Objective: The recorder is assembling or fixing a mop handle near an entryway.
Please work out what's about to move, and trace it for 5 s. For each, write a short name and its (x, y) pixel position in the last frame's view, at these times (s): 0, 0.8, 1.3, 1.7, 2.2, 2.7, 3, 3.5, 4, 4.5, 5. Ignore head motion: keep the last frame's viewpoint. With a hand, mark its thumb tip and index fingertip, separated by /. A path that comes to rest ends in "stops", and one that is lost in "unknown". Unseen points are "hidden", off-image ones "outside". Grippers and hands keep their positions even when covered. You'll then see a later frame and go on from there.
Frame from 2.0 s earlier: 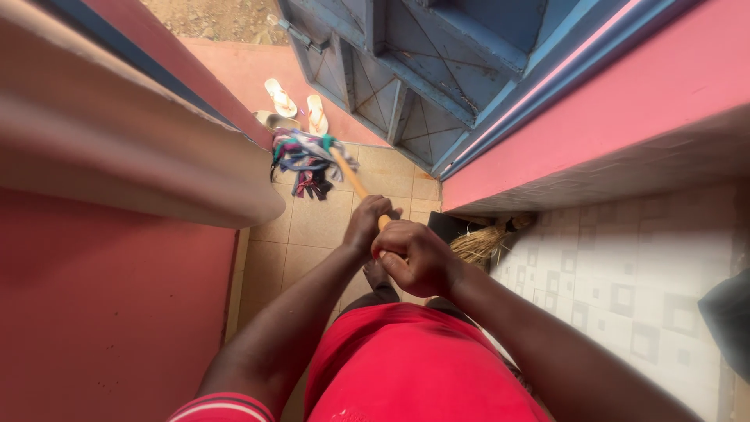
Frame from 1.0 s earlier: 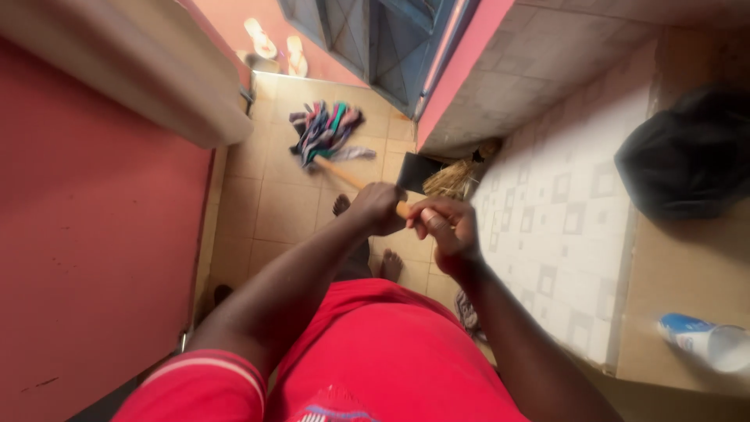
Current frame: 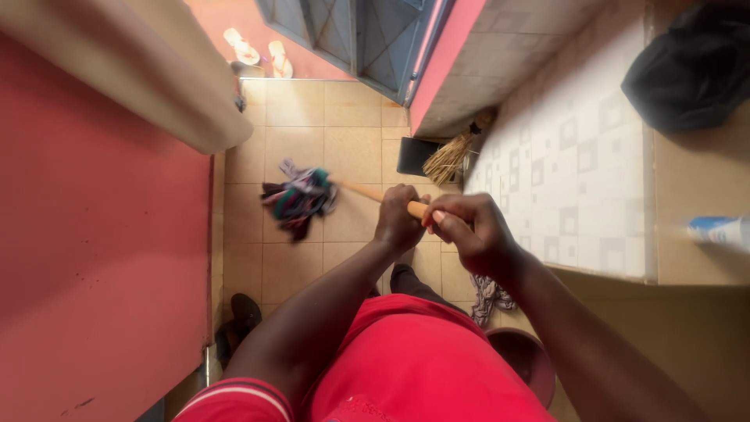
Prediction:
rag mop with wooden handle: (342, 185) (324, 258) (278, 302) (373, 307) (515, 357) (441, 354) (384, 361) (402, 348) (380, 219) (369, 168) (384, 92)
left hand: (429, 198)/(413, 208) (428, 267)/(419, 265) (382, 287)/(375, 287) (468, 331)/(452, 332) (563, 409)/(566, 382) (497, 370)/(484, 359) (442, 368)/(433, 352) (463, 347)/(442, 344) (405, 255)/(401, 238) (404, 232)/(393, 227) (420, 167)/(412, 163)
right hand: (439, 217)/(428, 230) (476, 269)/(445, 271) (410, 280)/(393, 293) (510, 377)/(490, 382) outside outside/(539, 418) (479, 398)/(464, 402) (483, 413)/(467, 411) (398, 290)/(393, 284) (365, 248)/(372, 252) (388, 155)/(399, 166)

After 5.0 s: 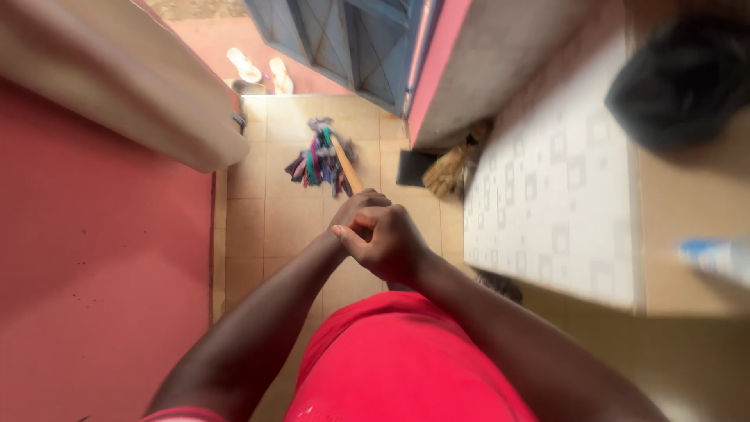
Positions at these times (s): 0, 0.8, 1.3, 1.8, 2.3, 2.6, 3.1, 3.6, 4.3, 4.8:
rag mop with wooden handle: (341, 155) (319, 56) outside outside outside outside outside outside outside outside
left hand: (389, 225)/(380, 221) (376, 114)/(371, 108) (345, 67)/(336, 62) (315, 42)/(303, 32) (382, 13)/(371, 21) (418, 22)/(412, 19) (406, 28)/(405, 24) (328, 70)/(321, 58) (384, 41)/(369, 34) (421, 49)/(424, 22)
right hand: (340, 234)/(355, 243) (354, 79)/(355, 87) (332, 6)/(330, 16) outside outside outside outside (323, 23)/(313, 32) outside/(356, 1) outside

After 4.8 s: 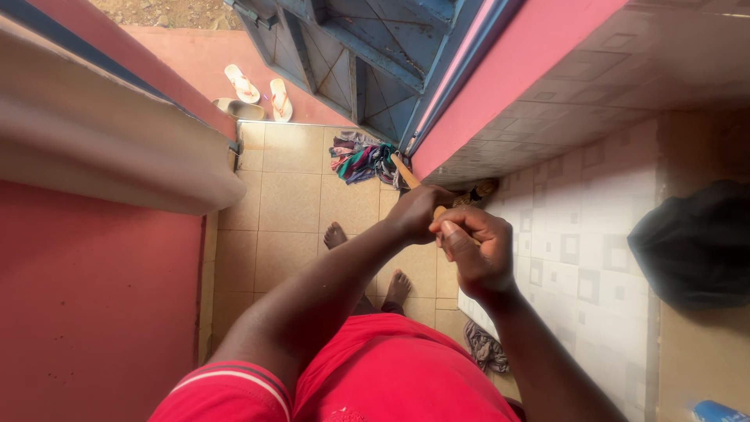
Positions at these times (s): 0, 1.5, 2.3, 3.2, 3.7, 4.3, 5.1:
rag mop with wooden handle: (397, 163) (245, 190) (242, 287) (387, 190) (371, 187) (306, 199) (319, 219)
left hand: (449, 228)/(453, 199) (325, 223)/(314, 212) (313, 249)/(310, 254) (477, 236)/(458, 232) (460, 241)/(454, 228) (387, 238)/(374, 230) (372, 254)/(362, 252)
right hand: (450, 224)/(435, 233) (305, 215)/(296, 225) (301, 227)/(300, 243) (489, 250)/(474, 262) (505, 229)/(483, 233) (390, 245)/(379, 252) (345, 284)/(360, 294)

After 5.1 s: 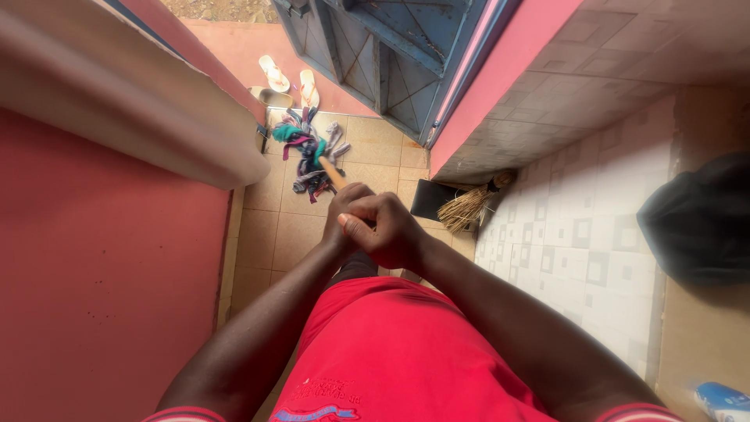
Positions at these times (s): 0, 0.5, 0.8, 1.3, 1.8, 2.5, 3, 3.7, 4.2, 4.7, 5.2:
rag mop with wooden handle: (326, 165) (349, 165) (347, 160) (320, 169) (284, 176) (290, 158) (336, 138) (320, 141) (312, 151) stops
left hand: (376, 210)/(366, 207) (386, 207)/(379, 207) (388, 207)/(378, 204) (379, 210)/(379, 205) (354, 200)/(352, 193) (358, 185)/(352, 183) (389, 177)/(379, 176) (386, 181)/(374, 171) (377, 181)/(365, 175) (373, 180)/(361, 173) (371, 182)/(358, 175)
right hand: (344, 223)/(359, 236) (352, 230)/(351, 222) (339, 212)/(342, 214) (327, 227)/(326, 225) (301, 201)/(301, 206) (307, 202)/(313, 196) (364, 191)/(366, 189) (349, 175)/(357, 184) (330, 179)/(339, 189) (325, 190)/(341, 194) (321, 194)/(336, 197)

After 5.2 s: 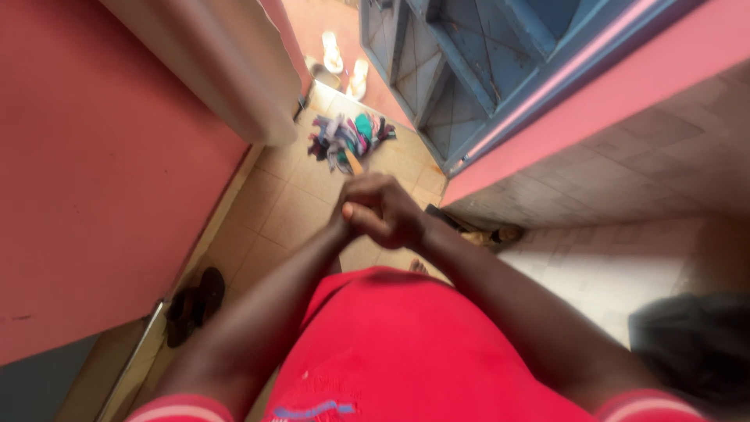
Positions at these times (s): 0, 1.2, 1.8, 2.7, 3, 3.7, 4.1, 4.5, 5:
rag mop with wooden handle: (352, 158) (366, 166) (361, 165) (398, 158) (410, 150) (420, 161) (425, 167) (395, 175) (355, 186)
left hand: (389, 204)/(379, 192) (403, 216)/(393, 190) (395, 225)/(382, 215) (420, 212)/(405, 216) (424, 209)/(411, 210) (435, 214)/(435, 218) (439, 220)/(444, 221) (435, 247)/(440, 234) (404, 224)/(388, 227)
right hand: (346, 205)/(357, 212) (355, 226)/(361, 233) (358, 253)/(358, 247) (372, 242)/(375, 238) (382, 240)/(385, 235) (398, 228)/(400, 227) (421, 253)/(419, 251) (466, 280)/(449, 268) (398, 252)/(385, 242)

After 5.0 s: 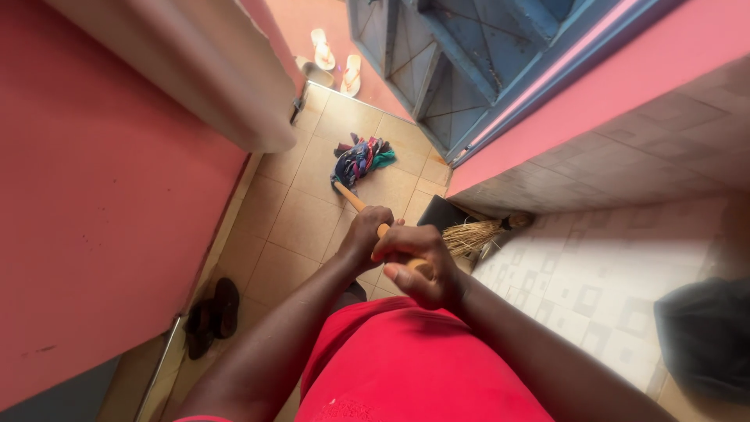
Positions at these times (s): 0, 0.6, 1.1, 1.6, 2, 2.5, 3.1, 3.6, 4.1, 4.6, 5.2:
rag mop with wooden handle: (349, 196) (326, 193) (272, 224) (287, 221) (331, 121) (336, 153) (337, 214) (374, 131) (353, 166) (363, 200) (325, 247)
left hand: (404, 228)/(387, 232) (394, 223)/(381, 214) (355, 224)/(341, 226) (366, 186)/(358, 195) (398, 138)/(386, 147) (426, 166)/(421, 163) (417, 181)/(411, 190) (447, 173)/(434, 157) (420, 192)/(409, 190) (429, 221)/(417, 213) (406, 243)/(407, 238)
right hand: (398, 266)/(384, 255) (392, 249)/(375, 239) (361, 214)/(342, 218) (379, 162)/(362, 172) (402, 159)/(386, 158) (478, 130)/(452, 132) (455, 135)/(438, 148) (451, 184)/(437, 188) (433, 200)/(417, 202) (412, 241)/(402, 250) (454, 222)/(435, 230)

